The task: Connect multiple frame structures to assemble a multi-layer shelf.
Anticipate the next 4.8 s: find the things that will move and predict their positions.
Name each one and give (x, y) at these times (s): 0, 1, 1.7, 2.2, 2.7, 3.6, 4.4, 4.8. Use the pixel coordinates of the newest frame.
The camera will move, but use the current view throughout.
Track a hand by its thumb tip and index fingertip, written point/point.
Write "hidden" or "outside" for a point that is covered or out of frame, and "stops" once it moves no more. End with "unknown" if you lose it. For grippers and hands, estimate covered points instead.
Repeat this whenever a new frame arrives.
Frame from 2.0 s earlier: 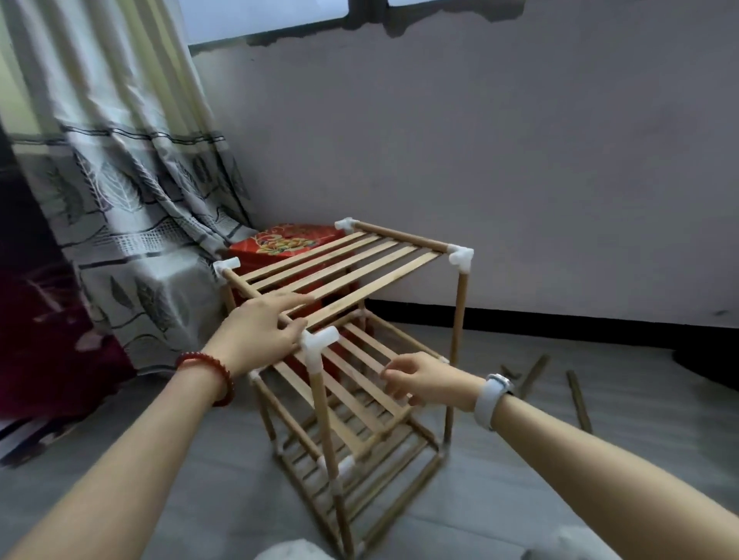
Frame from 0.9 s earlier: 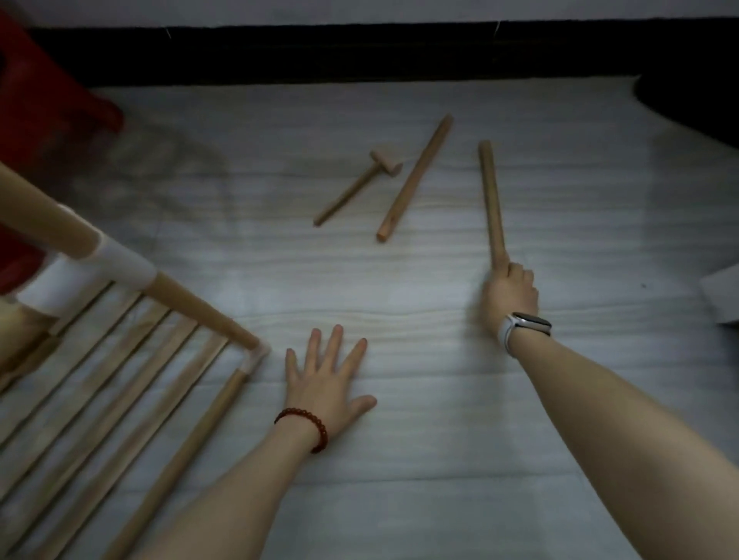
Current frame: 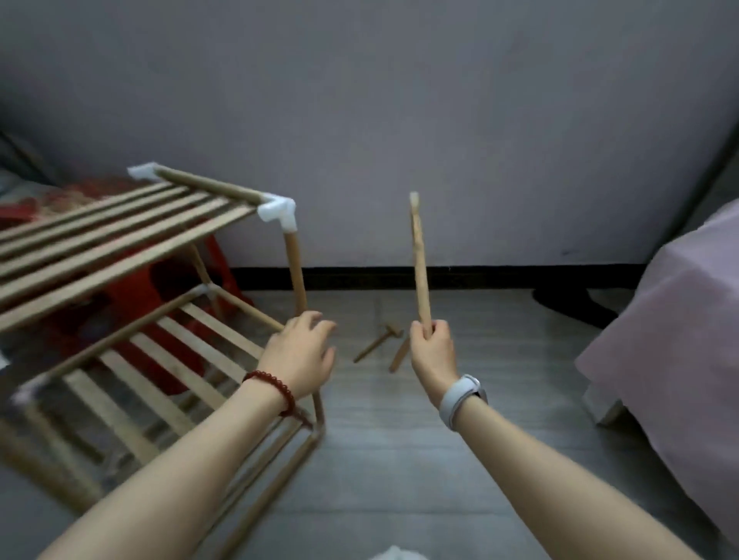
wooden slatted shelf frame: (162, 346) (131, 389) (109, 394) (124, 387) (127, 385) (61, 403) (54, 402) (51, 401)
wooden rod: (421, 277) (129, 340) (40, 341) (40, 350) (33, 349) outside outside outside
left hand: (337, 337)/(337, 314) outside outside outside (116, 339)/(113, 345) (78, 333)/(47, 361) unknown
right hand: (416, 320)/(418, 325) (46, 358)/(13, 333) outside outside (224, 235)/(215, 219) (140, 269)/(140, 275) unknown

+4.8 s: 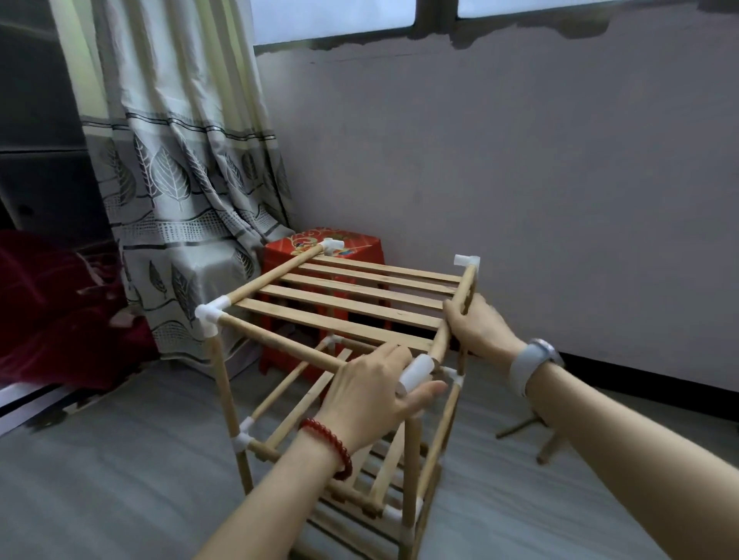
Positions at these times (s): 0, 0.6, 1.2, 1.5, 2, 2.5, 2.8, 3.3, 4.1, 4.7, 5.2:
wooden slatted shelf frame: (341, 398) (344, 409) (342, 414) (343, 414) (341, 419) (343, 422) (347, 420) (349, 404) (374, 419) (354, 416) (338, 401)
wooden rod: (306, 352) (308, 355) (302, 358) (301, 361) (295, 355) (295, 355) (300, 359) (303, 359) (250, 354) (234, 343) (238, 341)
left hand: (447, 378)/(405, 382) (397, 393)/(401, 375) (384, 398)/(392, 393) (383, 400)/(392, 393) (375, 396)/(390, 383) (376, 395)/(390, 382) (422, 421)/(408, 384) (439, 391)/(417, 399) (323, 426)/(308, 387) (321, 413)/(291, 384) (312, 394)/(289, 371)
right hand: (447, 299)/(452, 312) (397, 404)/(401, 380) (409, 399)/(414, 387) (410, 411)/(421, 405) (401, 414)/(407, 399) (401, 413)/(398, 398) (461, 358)/(446, 355) (411, 352)/(391, 366) (335, 402)/(311, 367) (303, 419)/(291, 388) (320, 386)/(304, 383)

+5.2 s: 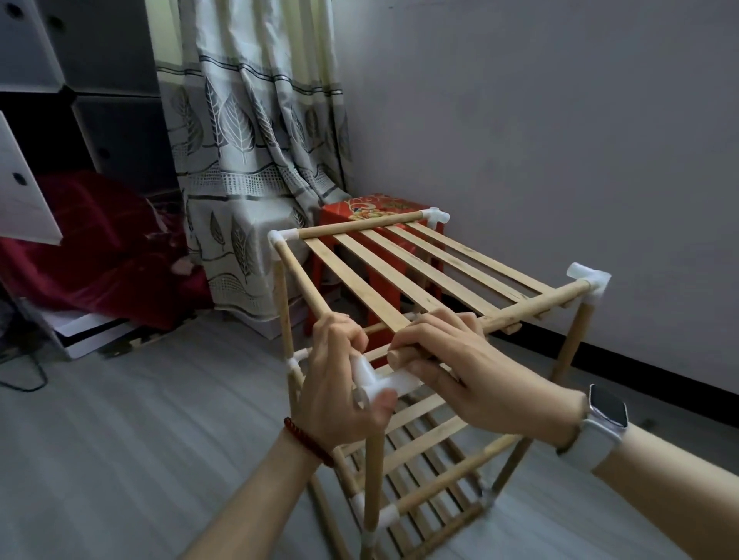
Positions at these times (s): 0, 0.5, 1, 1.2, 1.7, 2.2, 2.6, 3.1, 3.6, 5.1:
wooden slatted shelf frame: (421, 381) (425, 394) (428, 386) (435, 386) (444, 396) (473, 380) (458, 363) (426, 413) (495, 462) (504, 420)
wooden rod: (314, 298) (302, 306) (307, 307) (308, 300) (387, 327) (443, 335) (413, 368) outside outside outside
left hand: (395, 369)/(363, 339) (371, 385)/(355, 364) (376, 380)/(358, 356) (398, 387)/(370, 349) (510, 400)/(485, 383) (553, 333)/(525, 334) (497, 308)/(490, 301) (525, 466)/(506, 454) (597, 544)/(578, 524) outside/(666, 557)
right hand: (403, 361)/(383, 354) (376, 408)/(369, 373) (378, 397)/(376, 377) (387, 398)/(383, 372) (583, 351)/(544, 334) (591, 277)/(592, 312) (498, 221)/(507, 249) (494, 383)/(478, 358) (605, 557)/(606, 511) (666, 485)/(658, 502)

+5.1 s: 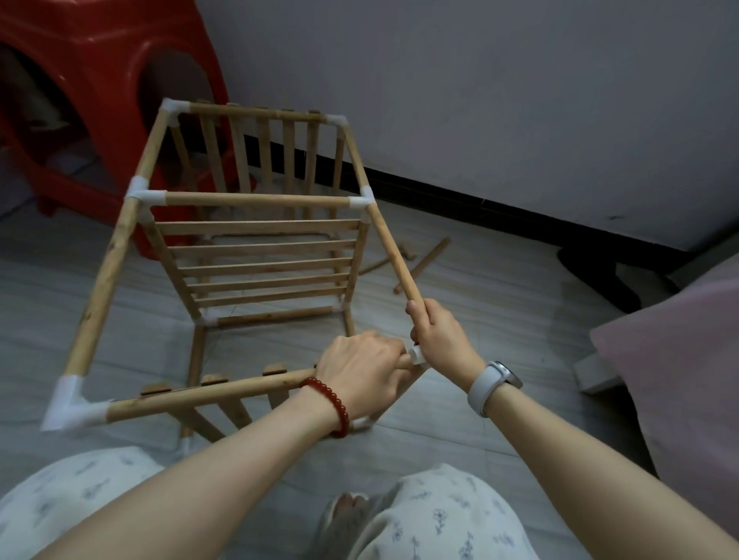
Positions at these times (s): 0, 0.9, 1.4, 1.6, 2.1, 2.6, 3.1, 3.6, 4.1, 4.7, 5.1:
wooden slatted shelf frame: (248, 271) (246, 275) (247, 268) (248, 260) (232, 258) (235, 255) (225, 257) (224, 257) (230, 250) (220, 249) (228, 238)
wooden rod: (395, 398) (380, 407) (380, 409) (379, 407) (372, 404) (366, 402) (359, 399) hidden hidden (332, 406) (330, 409)
left hand: (411, 358)/(400, 358) (402, 371)/(385, 363) (412, 368)/(386, 396) (405, 372)/(390, 394) (386, 383)/(357, 385) (371, 376)/(343, 376) (363, 374)/(344, 378) (364, 375)/(342, 380) (376, 382)/(347, 400) (325, 365)/(321, 376) (314, 377)/(303, 383)
right hand: (409, 296)/(404, 312) (407, 307)/(393, 326) (413, 315)/(386, 332) (424, 312)/(398, 331) (395, 292)/(390, 310) (389, 299)/(386, 319) (390, 300)/(385, 321) (386, 297)/(381, 322) (376, 306)/(364, 326) (362, 307)/(350, 326) (358, 308)/(341, 327)

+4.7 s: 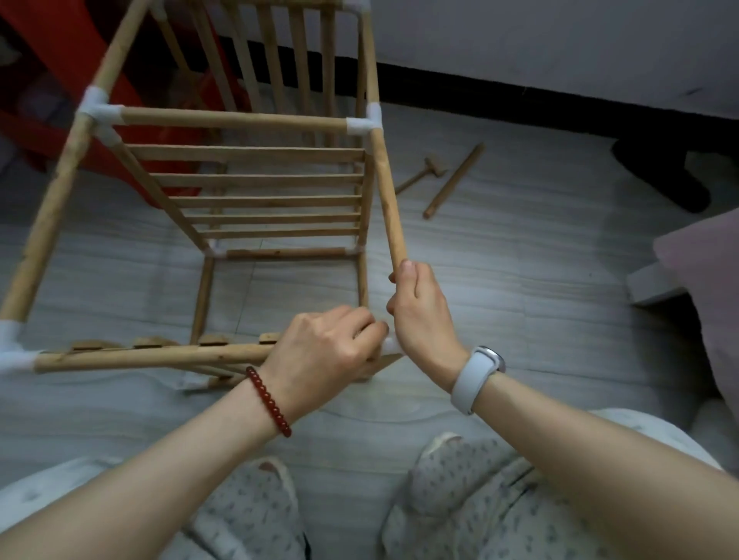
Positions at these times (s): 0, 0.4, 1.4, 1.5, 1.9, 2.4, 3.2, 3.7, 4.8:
wooden slatted shelf frame: (231, 202) (237, 188) (221, 195) (212, 194) (206, 204) (211, 216) (221, 202) (220, 204) (222, 182)
wooden rod: (383, 365) (371, 363) (364, 366) (367, 364) (373, 360) (398, 349) (401, 353) (390, 358) (378, 355)
left hand: (372, 326)/(367, 335) (361, 338)/(349, 344) (332, 370)/(311, 358) (340, 349)/(314, 341) (355, 327)/(324, 315) (356, 310)/(352, 299) (352, 320)/(345, 309) (352, 314)/(354, 297) (341, 335)/(301, 343)
right hand: (405, 253)/(391, 273) (401, 255)/(381, 275) (376, 309)/(374, 302) (378, 310)/(374, 301) (389, 300)/(378, 295) (387, 332)/(383, 308) (400, 333)/(412, 336) (373, 335)/(393, 344) (385, 245)/(376, 280)

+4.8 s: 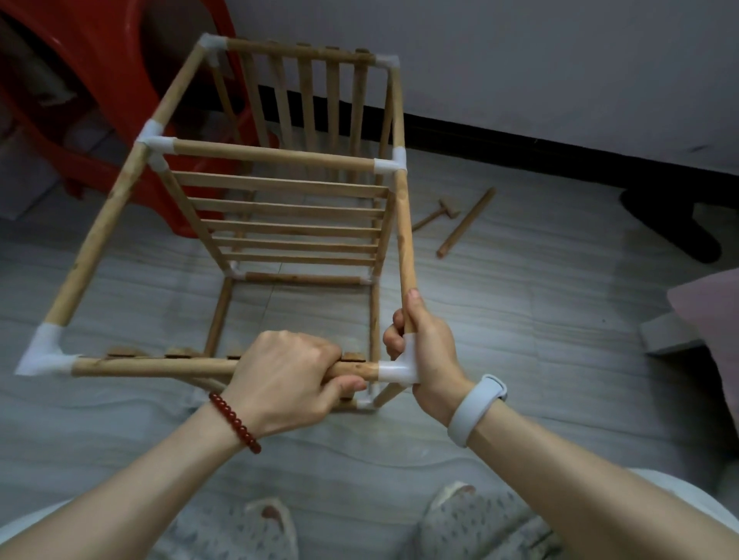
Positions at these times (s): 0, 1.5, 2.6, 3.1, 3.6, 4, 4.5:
wooden slatted shelf frame: (260, 225) (268, 239) (262, 221) stops
wooden rod: (389, 394) (397, 381) (437, 348) stops
wooden rod: (465, 222) (465, 222) (465, 222) (475, 220) (488, 251) (551, 238) (522, 243)
left hand: (364, 377)/(322, 382) (387, 357)/(342, 360) (508, 294)/(493, 278) (457, 252)/(449, 232) (488, 272)/(473, 277) (547, 213)/(531, 222) (419, 200)/(397, 116)
right hand: (408, 288)/(398, 322) (406, 293)/(401, 306) (540, 335)/(545, 320) (500, 332)/(504, 317) (502, 332)/(505, 316) (548, 261)/(573, 222) (501, 233)/(496, 227)

